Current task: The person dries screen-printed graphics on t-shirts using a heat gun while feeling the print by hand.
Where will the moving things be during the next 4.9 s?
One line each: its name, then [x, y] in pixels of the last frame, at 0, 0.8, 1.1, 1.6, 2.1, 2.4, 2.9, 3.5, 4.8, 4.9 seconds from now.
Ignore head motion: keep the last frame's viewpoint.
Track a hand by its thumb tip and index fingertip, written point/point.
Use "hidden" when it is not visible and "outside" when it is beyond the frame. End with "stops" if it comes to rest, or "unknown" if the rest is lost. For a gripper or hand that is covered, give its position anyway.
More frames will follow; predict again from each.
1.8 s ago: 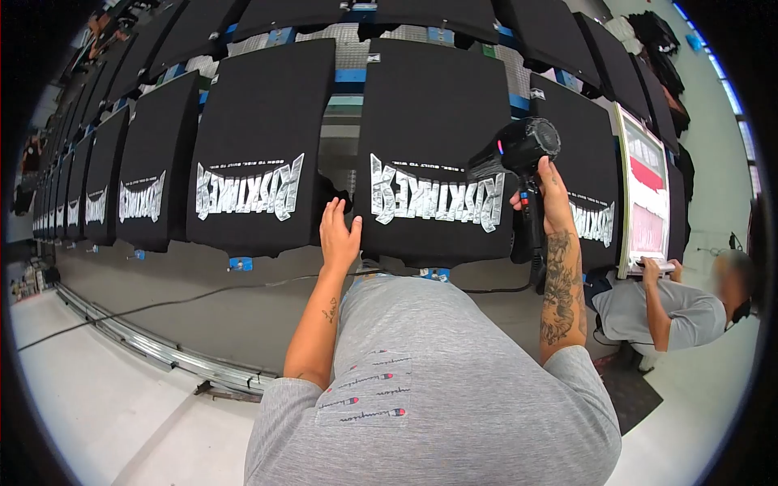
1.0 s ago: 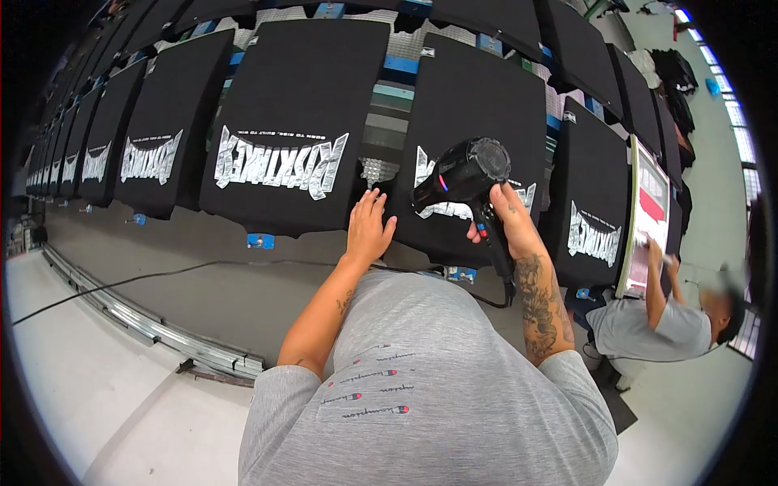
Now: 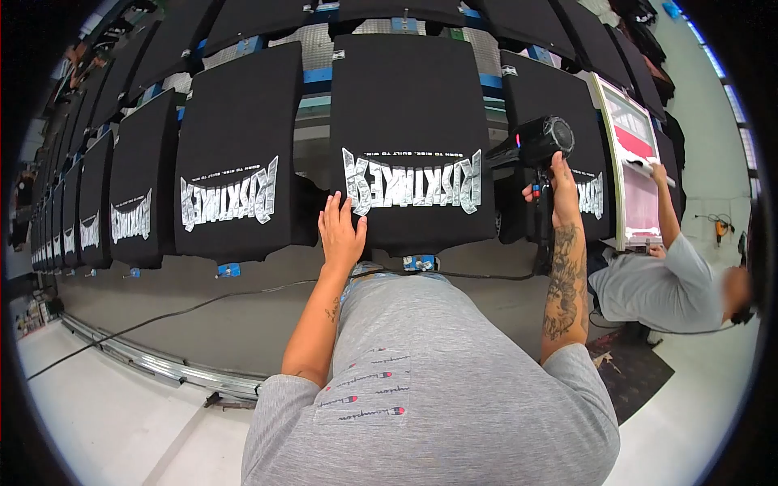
black corded hair dryer: [537, 145] [357, 113] [340, 144] [462, 171] [533, 155] [512, 122] [366, 112] [445, 114] [375, 159] [402, 160]
right hand: [558, 150]/[539, 153] [373, 107]/[367, 122] [356, 144]/[354, 150] [483, 181]/[469, 183] [552, 167]/[536, 168] [530, 125]/[515, 130] [382, 110]/[375, 122] [464, 115]/[451, 124] [394, 163]/[389, 170] [421, 169]/[412, 174]

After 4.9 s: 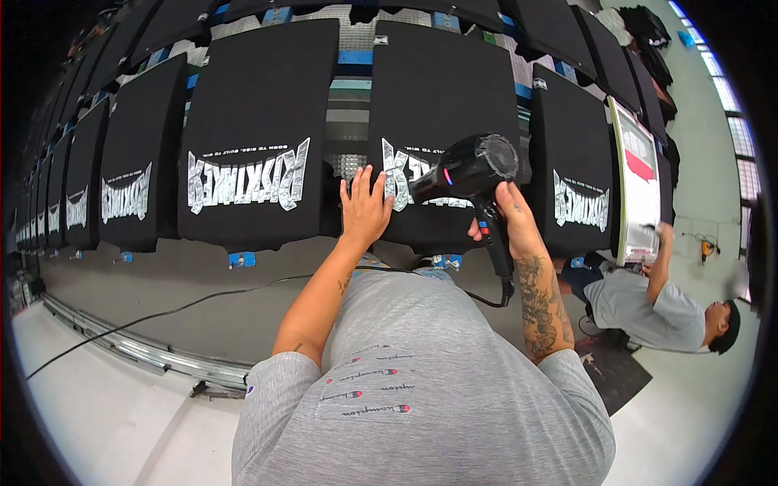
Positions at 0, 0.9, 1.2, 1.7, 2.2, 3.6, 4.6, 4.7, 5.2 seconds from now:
black corded hair dryer: [477, 168] [614, 224] [639, 241] [623, 222] [637, 232] [629, 200] [657, 202] [652, 200] [629, 226]
left hand: [390, 197]/[382, 174] [474, 180]/[460, 149] [516, 186]/[504, 156] [520, 186]/[509, 155] [516, 189]/[503, 163] [525, 259]/[512, 260] [557, 235]/[555, 215] [558, 235]/[555, 214] [569, 235]/[564, 212]
right hand: [501, 181]/[480, 181] [623, 240]/[608, 231] [645, 253]/[634, 247] [634, 238]/[617, 229] [646, 245]/[634, 237] [641, 211]/[622, 203] [665, 209]/[654, 205] [661, 208]/[649, 203] [639, 240]/[625, 223]

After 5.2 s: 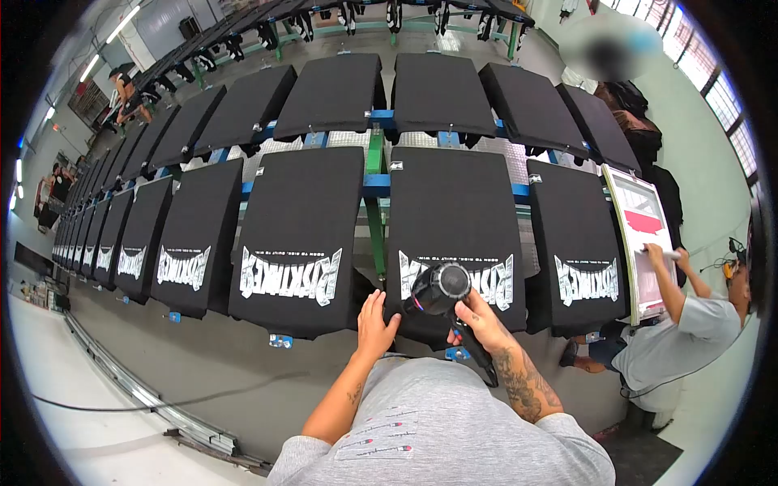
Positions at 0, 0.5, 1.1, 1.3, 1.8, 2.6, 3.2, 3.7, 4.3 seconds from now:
black corded hair dryer: [440, 288] [509, 303] [547, 295] [491, 291] [504, 285] [532, 233] [422, 237] [492, 275] [563, 268]
left hand: [400, 317]/[384, 292] [499, 325]/[509, 271] [417, 312]/[407, 285] [389, 319]/[377, 298] [394, 312]/[384, 293] [399, 321]/[389, 301] [393, 322]/[384, 301] [405, 292]/[382, 276] [407, 290]/[385, 274]
right hand: [454, 303]/[449, 287] [505, 350]/[514, 312] [539, 336]/[553, 316] [492, 339]/[499, 313] [505, 331]/[508, 310] [532, 269]/[532, 266] [435, 281]/[439, 264] [496, 319]/[497, 305] [563, 305]/[561, 297]

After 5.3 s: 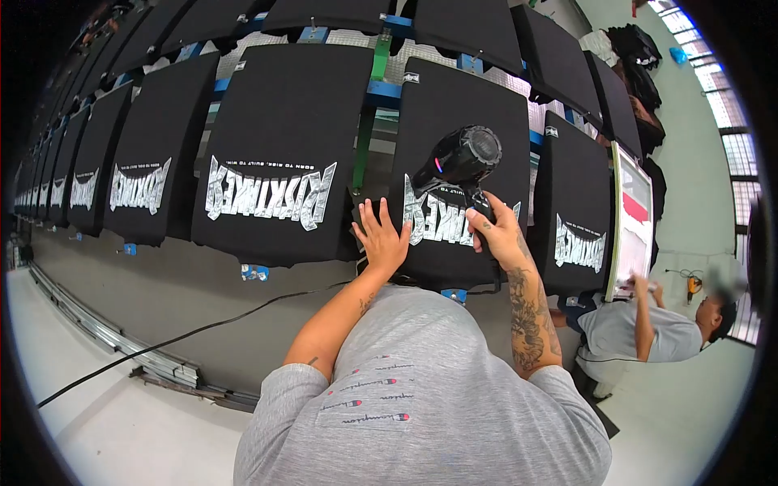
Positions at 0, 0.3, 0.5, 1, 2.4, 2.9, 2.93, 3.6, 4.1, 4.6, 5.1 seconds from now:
black corded hair dryer: [463, 158] [462, 206] [496, 221] [574, 255] [463, 152] [470, 212] [478, 212] [578, 247] [516, 221] [465, 185] [463, 145]
left hand: [408, 223]/[382, 199] [388, 223]/[375, 205] [416, 229]/[403, 205] [491, 215]/[480, 185] [405, 258]/[389, 234] [405, 251]/[394, 227] [408, 251]/[397, 226] [431, 263]/[421, 232] [428, 261]/[417, 232] [415, 259]/[407, 236] [426, 258]/[417, 233]
right hand: [468, 213]/[472, 195] [472, 260]/[472, 239] [499, 274]/[499, 254] [569, 295]/[565, 279] [474, 202]/[471, 186] [487, 264]/[484, 242] [491, 265]/[489, 243] [570, 285]/[570, 271] [523, 272]/[518, 250] [483, 240]/[480, 217] [476, 199]/[477, 178]

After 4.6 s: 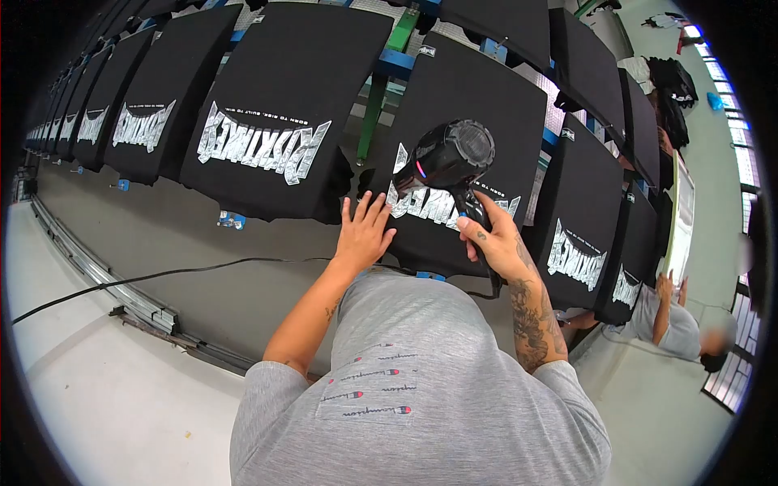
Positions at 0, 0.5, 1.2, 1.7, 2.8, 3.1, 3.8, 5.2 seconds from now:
black corded hair dryer: [452, 157] [456, 113] [560, 189] [574, 261] [618, 254] [629, 245] [616, 272] [647, 265]
left hand: [393, 231]/[388, 205] [405, 233]/[400, 205] [445, 179]/[437, 143] [492, 211]/[488, 179] [528, 216]/[524, 184] [525, 212]/[520, 182] [547, 274]/[553, 257] [548, 268]/[551, 252]
right hand: [460, 218]/[465, 195] [459, 172]/[469, 153] [544, 231]/[546, 219] [563, 302]/[560, 284] [610, 288]/[606, 273] [620, 274]/[617, 264] [612, 308]/[607, 289] [637, 290]/[641, 275]

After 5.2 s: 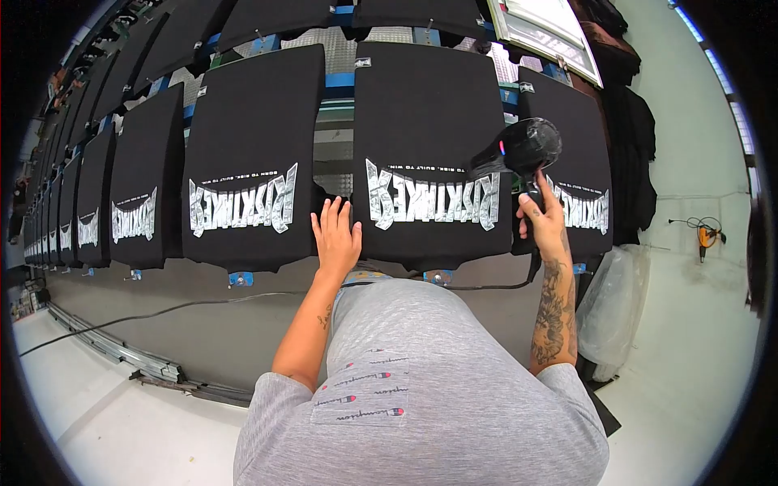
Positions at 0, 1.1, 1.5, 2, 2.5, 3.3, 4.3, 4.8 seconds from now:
black corded hair dryer: [526, 148] [408, 172] [466, 195] [562, 213] [561, 166] [433, 130] [551, 171] [434, 163]
left hand: [356, 225]/[347, 204] [359, 230]/[351, 208] [373, 229]/[365, 208] [385, 224]/[380, 202] [370, 227]/[363, 206] [357, 229]/[347, 207] unknown
right hand: [520, 196]/[533, 171] [424, 233]/[433, 194] [468, 254]/[482, 217] [548, 256]/[562, 233] [550, 205]/[562, 186] [437, 192]/[452, 153] [536, 214]/[550, 198] [441, 228]/[452, 196]

